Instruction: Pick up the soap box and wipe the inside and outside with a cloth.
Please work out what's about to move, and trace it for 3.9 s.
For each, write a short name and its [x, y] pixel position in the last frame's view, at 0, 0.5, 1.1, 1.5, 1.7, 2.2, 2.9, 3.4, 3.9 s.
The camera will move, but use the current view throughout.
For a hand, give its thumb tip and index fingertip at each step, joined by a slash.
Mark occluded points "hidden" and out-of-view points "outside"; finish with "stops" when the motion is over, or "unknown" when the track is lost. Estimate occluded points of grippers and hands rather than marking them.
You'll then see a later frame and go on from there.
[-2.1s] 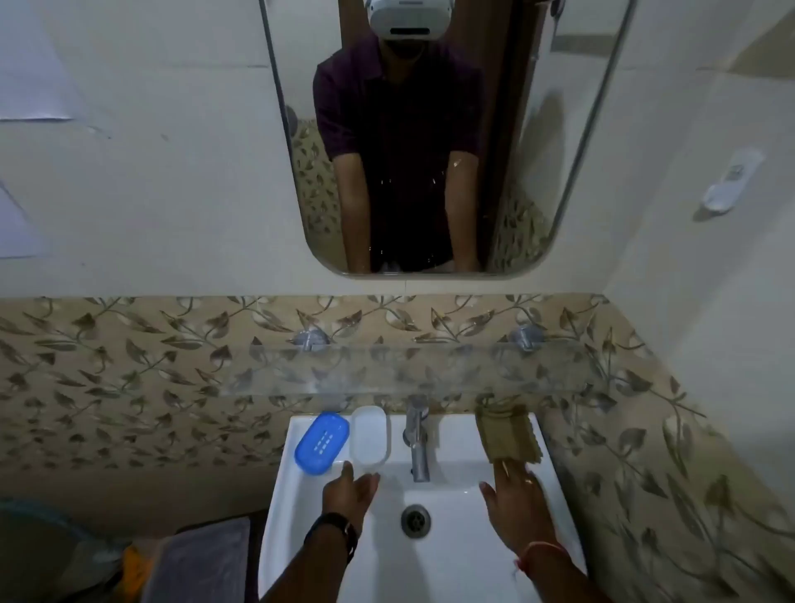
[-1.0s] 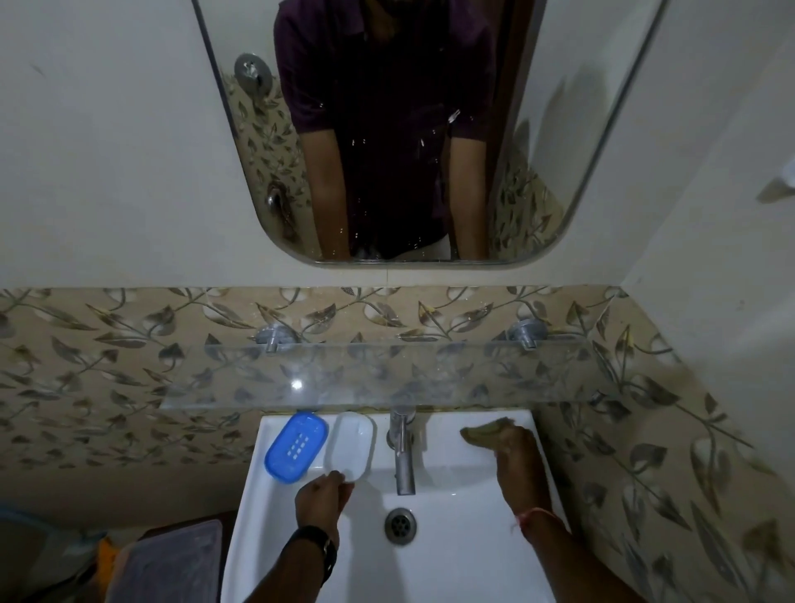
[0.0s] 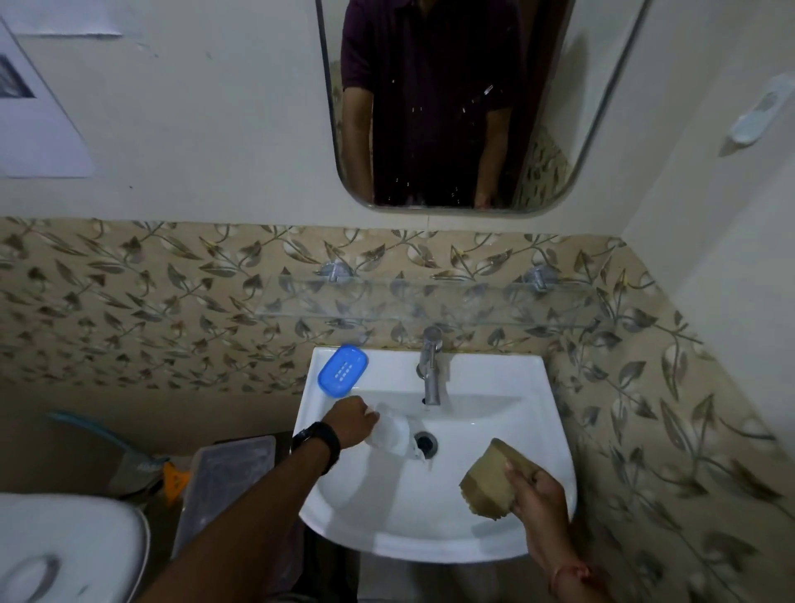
white soap box: [395, 433] [420, 399] [429, 392] [423, 381] [436, 366] [435, 365] [433, 369] [436, 362] [429, 357]
olive-brown cloth: [493, 479] [490, 494] [449, 423] [437, 421] [434, 410] [439, 394] [440, 383] [431, 396] [434, 392]
left hand: [376, 408]/[364, 420] [382, 432]/[399, 419] [419, 379]/[423, 374] [425, 350]/[437, 359] [443, 349]/[456, 373] [431, 337]/[466, 365] [425, 326]/[465, 361] [421, 321]/[458, 360] [416, 308]/[454, 340]
right hand: [506, 465]/[505, 458] [500, 478]/[497, 471] [463, 397]/[455, 398] [439, 391]/[432, 382] [428, 392]/[422, 376] [433, 394]/[423, 371] [445, 387]/[433, 372] [435, 389]/[419, 385] [441, 385]/[428, 385]

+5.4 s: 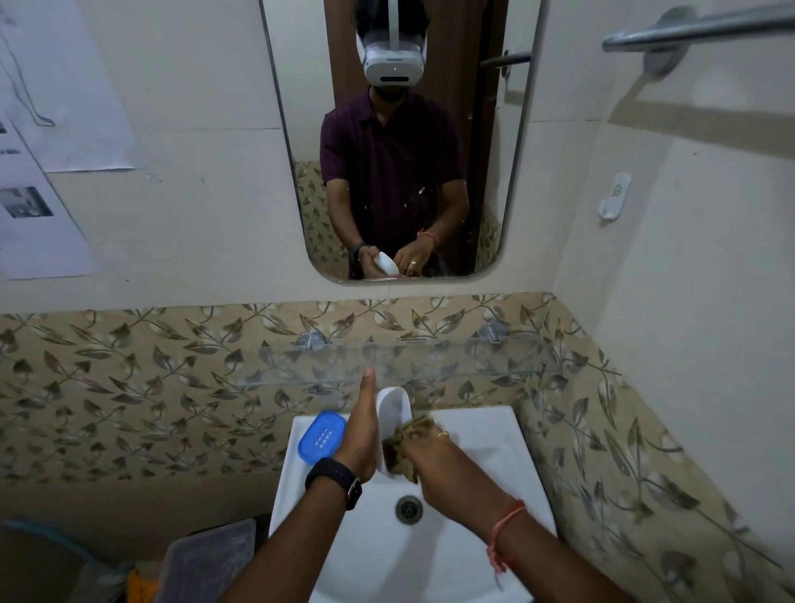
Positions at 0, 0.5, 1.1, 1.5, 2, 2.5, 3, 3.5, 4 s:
white soap box: [393, 423] [388, 434] [400, 436] [372, 415] [364, 402] [356, 393] [360, 393] [364, 398] [379, 407]
olive-brown cloth: [410, 444] [407, 440] [410, 430] [406, 443] [382, 419] [371, 410] [369, 416] [373, 422] [415, 409]
left hand: [367, 369]/[387, 387] [375, 385]/[424, 411] [377, 381]/[428, 406] [358, 371]/[383, 381] [364, 372]/[384, 380] [351, 359]/[379, 372] [354, 369]/[375, 378] [354, 370]/[381, 383] [352, 384]/[370, 386]
right hand: [426, 460]/[399, 455] [402, 422]/[393, 406] [409, 410]/[399, 405] [406, 431]/[399, 427] [399, 453]/[380, 404] [390, 436]/[371, 391] [387, 432]/[368, 387] [394, 431]/[371, 389] [426, 426]/[399, 382]

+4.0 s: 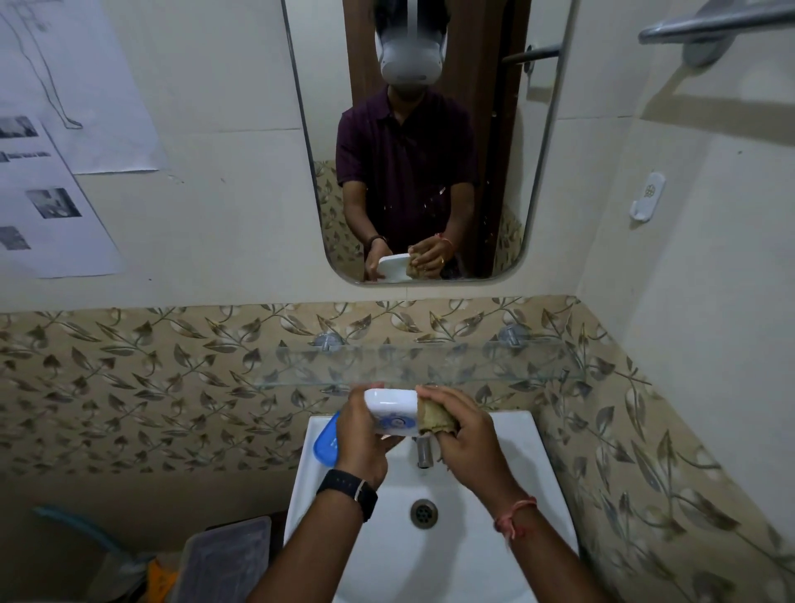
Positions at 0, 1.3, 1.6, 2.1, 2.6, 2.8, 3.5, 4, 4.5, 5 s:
white soap box: [396, 412] [400, 398] [401, 398] [408, 390] [420, 378] [410, 370] [422, 388] [415, 388] [403, 390] [408, 402]
olive-brown cloth: [434, 415] [429, 430] [415, 454] [424, 444] [444, 433] [435, 438] [453, 424] [443, 448] [432, 434] [434, 425]
left hand: [370, 387]/[388, 390] [360, 381]/[376, 388] [360, 382]/[384, 391] [367, 374]/[393, 383] [405, 386]/[414, 373] [405, 386]/[411, 379] [421, 400]/[424, 406] [405, 396]/[413, 391] [395, 402]/[405, 394] [401, 411]/[411, 405]
right hand: [445, 433]/[417, 387] [438, 402]/[448, 378] [418, 431]/[422, 407] [427, 414]/[428, 395] [446, 377]/[438, 377] [445, 395]/[437, 400] [454, 407]/[453, 381] [448, 418]/[442, 406] [441, 449]/[429, 397] [442, 438]/[437, 390]

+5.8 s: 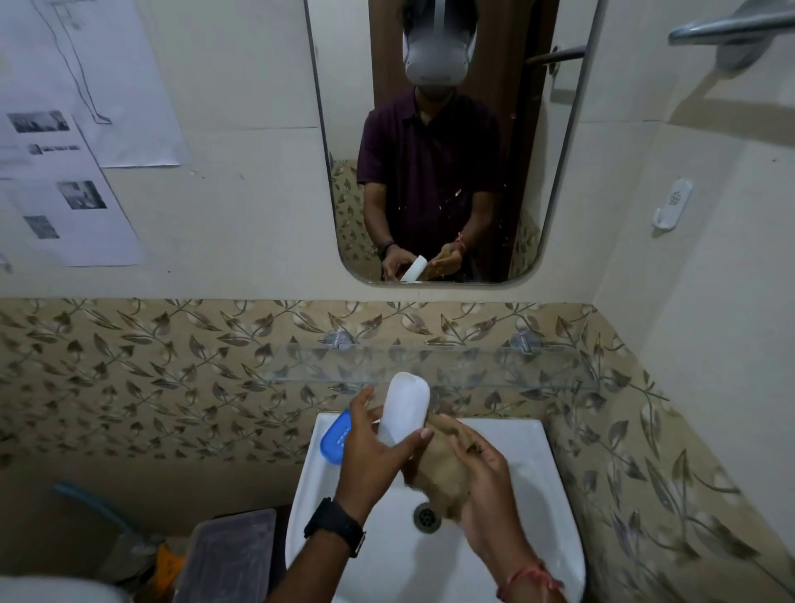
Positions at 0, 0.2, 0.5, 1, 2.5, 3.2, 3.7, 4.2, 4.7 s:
white soap box: [404, 409] [403, 421] [411, 433] [408, 410] [407, 431] [389, 432] [365, 439] [406, 416] [366, 398]
olive-brown cloth: [439, 464] [488, 431] [455, 444] [425, 465] [411, 471] [442, 433] [455, 540] [385, 477] [446, 534]
left hand: [430, 433]/[377, 385] [418, 453]/[378, 389] [443, 457]/[404, 388] [401, 394]/[410, 379] [390, 410]/[403, 404] [366, 404]/[396, 402] [350, 409]/[376, 407] [397, 406]/[406, 408] [338, 371]/[378, 369]
right hand: [448, 441]/[439, 420] [507, 408]/[501, 394] [447, 442]/[451, 408] [409, 446]/[409, 438] [414, 471]/[393, 463] [437, 421]/[437, 390] [457, 487]/[430, 485] [392, 483]/[369, 455] [435, 494]/[418, 481]

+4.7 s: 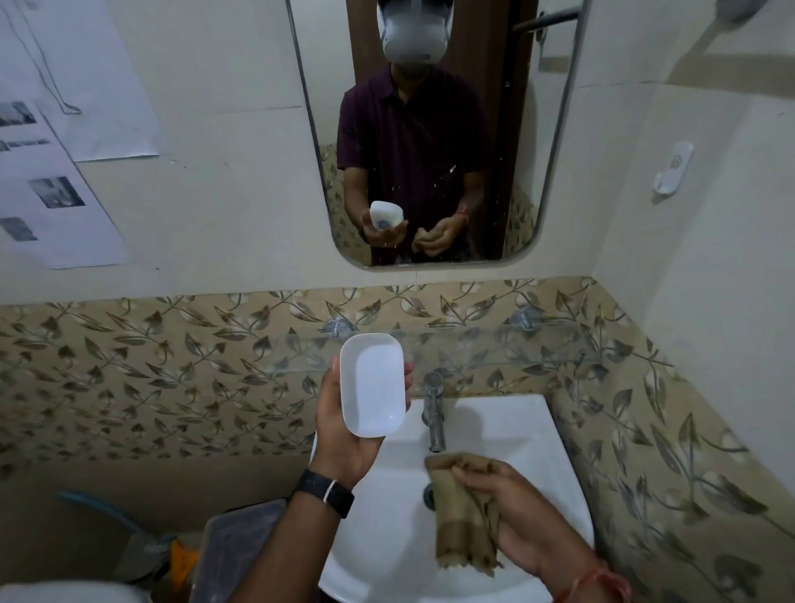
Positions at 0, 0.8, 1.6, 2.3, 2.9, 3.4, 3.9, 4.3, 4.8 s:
white soap box: [373, 384] [378, 377] [380, 390] [363, 385] [367, 370] [371, 367] [389, 368] [362, 369] [358, 370]
olive-brown cloth: [462, 512] [377, 429] [389, 418] [418, 406] [412, 448] [388, 472] [375, 433] [402, 441] [404, 483]
left hand: [342, 359]/[382, 354] [355, 363]/[387, 367] [357, 368]/[382, 365] [345, 360]/[365, 357] [354, 357]/[378, 356] [358, 353]/[382, 355] [377, 356]/[398, 361] [345, 352]/[369, 345] [343, 354]/[364, 354]
right hand: [449, 474]/[430, 462] [399, 430]/[367, 453] [392, 422]/[385, 397] [422, 389]/[407, 366] [424, 435]/[391, 409] [395, 472]/[375, 448] [375, 425]/[364, 395] [403, 458]/[389, 409] [409, 478]/[394, 475]

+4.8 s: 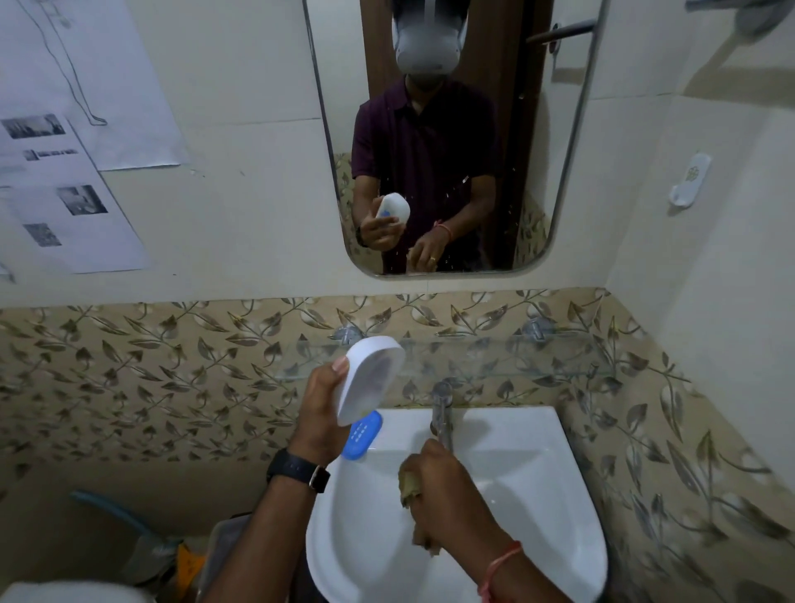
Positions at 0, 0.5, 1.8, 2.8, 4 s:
white soap box: [369, 379] [372, 387] [380, 387] [370, 389] [371, 433]
olive-brown cloth: [412, 495] [389, 485] [410, 431] [390, 393] [470, 539]
left hand: [354, 364]/[374, 363] [358, 362]/[377, 368] [364, 364]/[385, 371] [353, 366]/[377, 362] [354, 405]/[374, 403]
right hand: [417, 489]/[402, 486] [394, 477]/[361, 408] [402, 416]/[405, 396] [390, 393]/[378, 375] [436, 482]/[436, 483]

